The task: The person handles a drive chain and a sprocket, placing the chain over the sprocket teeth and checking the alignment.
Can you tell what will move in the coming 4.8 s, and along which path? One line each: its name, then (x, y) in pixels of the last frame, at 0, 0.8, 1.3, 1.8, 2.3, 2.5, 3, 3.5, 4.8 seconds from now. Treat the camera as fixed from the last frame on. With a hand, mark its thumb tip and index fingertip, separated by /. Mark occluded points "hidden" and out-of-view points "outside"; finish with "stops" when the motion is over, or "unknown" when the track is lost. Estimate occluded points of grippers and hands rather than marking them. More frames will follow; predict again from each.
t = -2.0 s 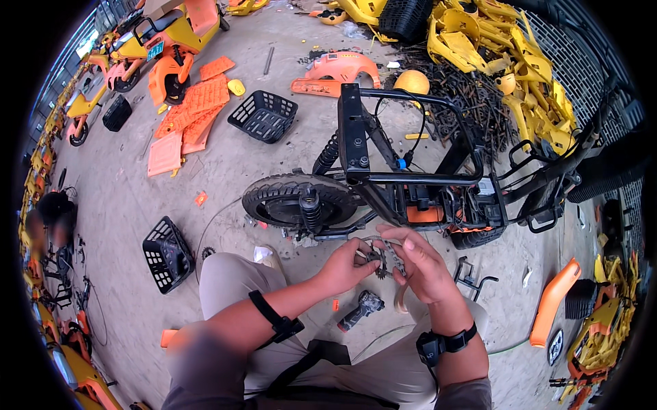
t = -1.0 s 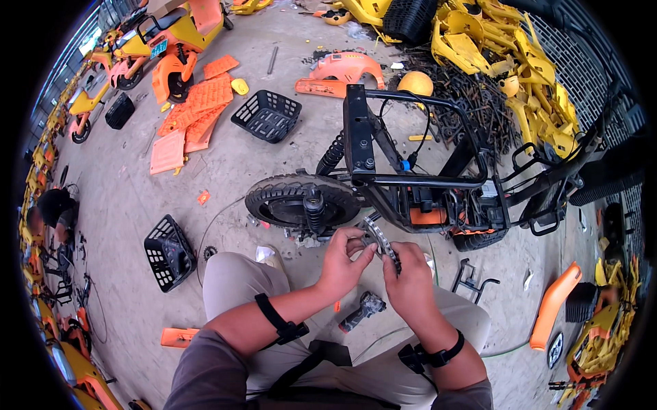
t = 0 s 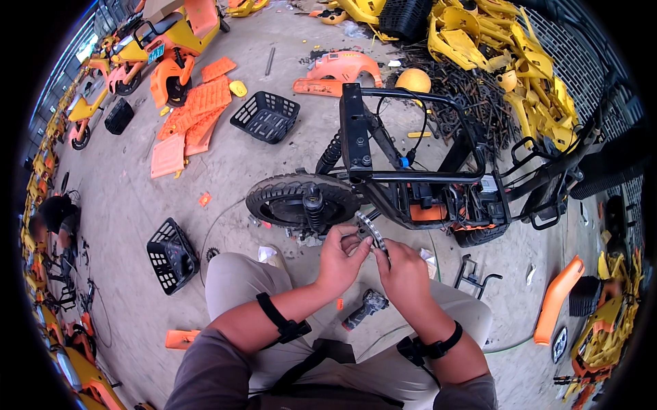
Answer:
metal drive chain: (372, 233) (367, 231) (389, 225) (389, 229) (387, 230) (387, 230) (384, 221) (369, 220) (388, 251)
dark metal sprocket: (368, 237) (363, 235) (387, 235) (386, 241) (385, 242) (385, 241) (381, 233) (363, 228) (380, 255)
left hand: (368, 243)/(356, 233) (366, 247)/(356, 232) (359, 233)/(351, 212) (365, 235)/(367, 224) (367, 241)/(366, 229) (368, 244)/(368, 229) (378, 259)/(365, 209) (370, 246)/(350, 200) (378, 272)/(380, 229)
right hand: (378, 252)/(386, 245) (378, 253)/(385, 245) (404, 245)/(410, 239) (408, 244)/(412, 241) (403, 243)/(408, 239) (403, 243)/(406, 238) (398, 239)/(404, 234) (378, 238)/(384, 233) (391, 246)/(381, 244)

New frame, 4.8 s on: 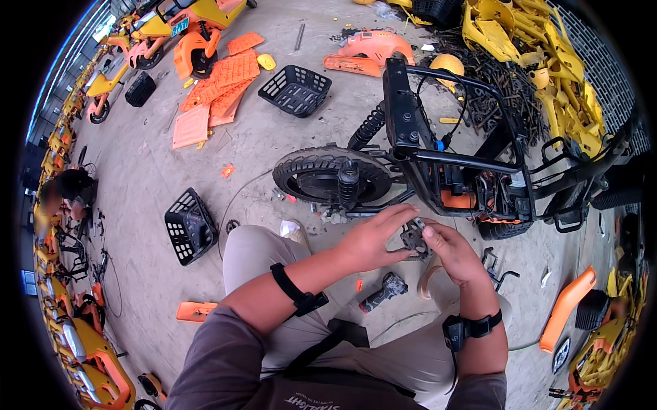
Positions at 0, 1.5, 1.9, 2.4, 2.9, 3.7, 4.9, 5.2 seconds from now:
metal drive chain: (421, 234) (412, 222) (412, 217) (411, 218) (411, 218) (406, 220) (410, 227) (411, 223)
dark metal sprocket: (413, 238) (408, 221) (409, 217) (407, 218) (407, 219) (403, 222) stops
left hand: (409, 254)/(414, 210) (404, 260)/(401, 190) (402, 258)/(403, 189) (400, 228)/(396, 189) (394, 208)/(394, 215) (398, 215)/(397, 216) (397, 232)/(402, 214) (397, 230)/(403, 211)
right hand: (426, 229)/(414, 226) (438, 210)/(414, 215) (434, 215)/(412, 213) (428, 218)/(409, 220) (416, 246)/(408, 221) (410, 245)/(404, 222) (424, 215)/(409, 213) (424, 219)/(411, 224)

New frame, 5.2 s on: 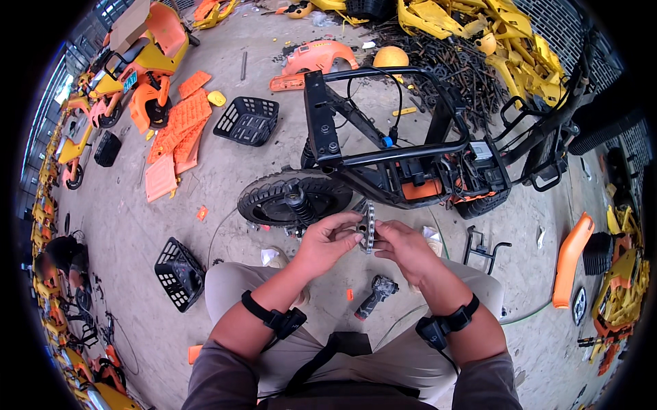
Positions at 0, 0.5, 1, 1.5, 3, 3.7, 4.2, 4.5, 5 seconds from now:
metal drive chain: (370, 228) (369, 226) (365, 227) (357, 227) (365, 229) (353, 234) (348, 241) (344, 240) (341, 241)
dark metal sprocket: (366, 230) (366, 228) (362, 227) (355, 227) (363, 229) (351, 236) (348, 242) (344, 241) (342, 243)
left hand: (357, 238)/(359, 217) (356, 239)/(358, 218) (355, 227)/(359, 218) (347, 230)/(351, 219) (351, 227)/(353, 219) (348, 224)/(344, 240) (341, 225)/(340, 243) (339, 224)/(339, 244) (336, 221)/(335, 246)
right hand: (380, 221)/(372, 228) (371, 227)/(367, 222) (365, 233)/(373, 224) (359, 240)/(363, 228) (363, 240)/(360, 213) (355, 239)/(355, 228) (352, 237)/(348, 240) (350, 237)/(347, 245) (349, 235)/(349, 257)

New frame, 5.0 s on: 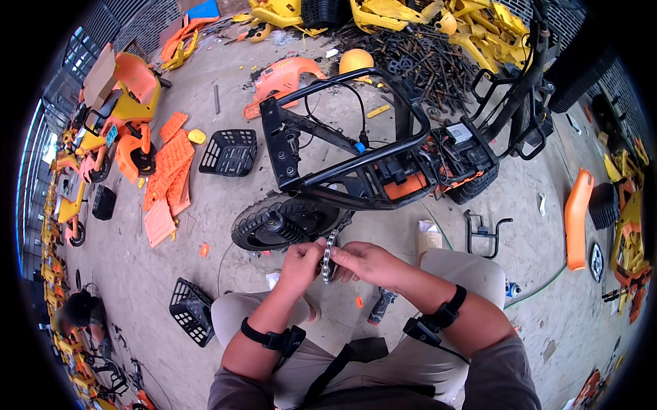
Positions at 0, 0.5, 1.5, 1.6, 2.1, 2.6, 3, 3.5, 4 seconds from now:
metal drive chain: (327, 256) (325, 259) (335, 249) (333, 248) (336, 247) (337, 244) (341, 241) (347, 240) (349, 245)
dark metal sprocket: (330, 257) (328, 259) (337, 250) (335, 249) (336, 248) (336, 245) (338, 242) (341, 241) (347, 246)
left hand: (320, 237)/(324, 261) (316, 244)/(318, 264) (326, 244)/(328, 247) (326, 244)/(328, 246) (328, 246)/(330, 241) (329, 249)/(329, 235) (331, 250)/(330, 230) (337, 251)/(335, 229) (340, 246)/(341, 241)
right hand: (331, 250)/(340, 269) (335, 254)/(335, 258) (339, 254)/(338, 247) (339, 256)/(340, 247) (341, 254)/(339, 238) (343, 250)/(339, 234) (346, 248)/(336, 235) (350, 240)/(338, 230) (352, 241)/(340, 233)

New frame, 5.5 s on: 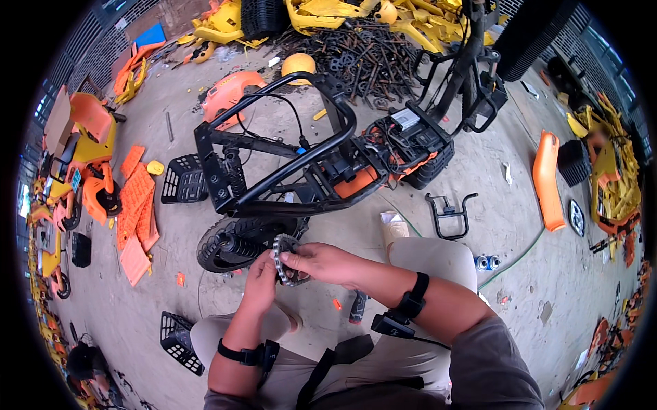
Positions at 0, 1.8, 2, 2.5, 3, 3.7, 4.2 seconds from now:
metal drive chain: (279, 259) (235, 257) (256, 258) (294, 245) (300, 250) (293, 256) (303, 242)
dark metal sprocket: (286, 261) (247, 255) (265, 256) (292, 247) (298, 251) (296, 255) hidden
left hand: (271, 251)/(286, 261) (239, 252)/(238, 240) (248, 253)/(257, 250) (275, 239)/(294, 254) (290, 245)/(305, 252) (282, 245)/(302, 257) (284, 247)/(284, 256)
right hand: (281, 256)/(286, 269) (257, 238)/(283, 248) (284, 232)/(299, 245) (310, 273)/(297, 219) (302, 282)/(285, 221) (295, 280)/(290, 220) unknown

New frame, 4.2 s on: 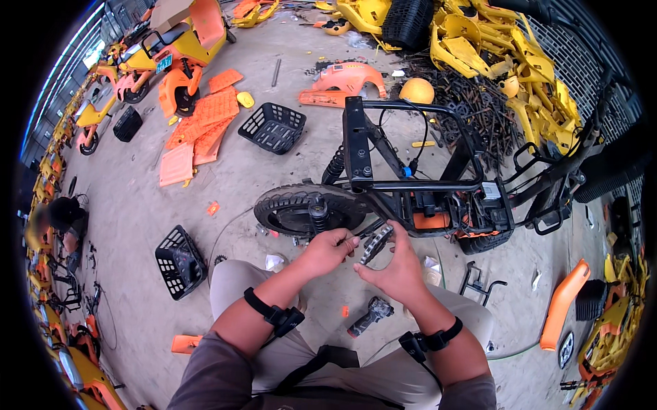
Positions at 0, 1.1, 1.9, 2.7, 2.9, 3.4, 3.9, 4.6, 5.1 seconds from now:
metal drive chain: (376, 245) (353, 233) (350, 234) (359, 239) (357, 243) (362, 253) (364, 254) (373, 249) (387, 237)
dark metal sprocket: hidden (353, 238) (352, 237) (359, 244) (358, 246) (362, 250) (363, 251) (374, 246) (390, 240)
left hand: (357, 241)/(351, 248) (328, 229)/(323, 217) (352, 245)/(345, 232) (357, 248)/(353, 229) (354, 251)/(348, 230) (354, 258)/(355, 241) (358, 262)/(362, 236) (354, 260)/(354, 244) (353, 257)/(353, 237)

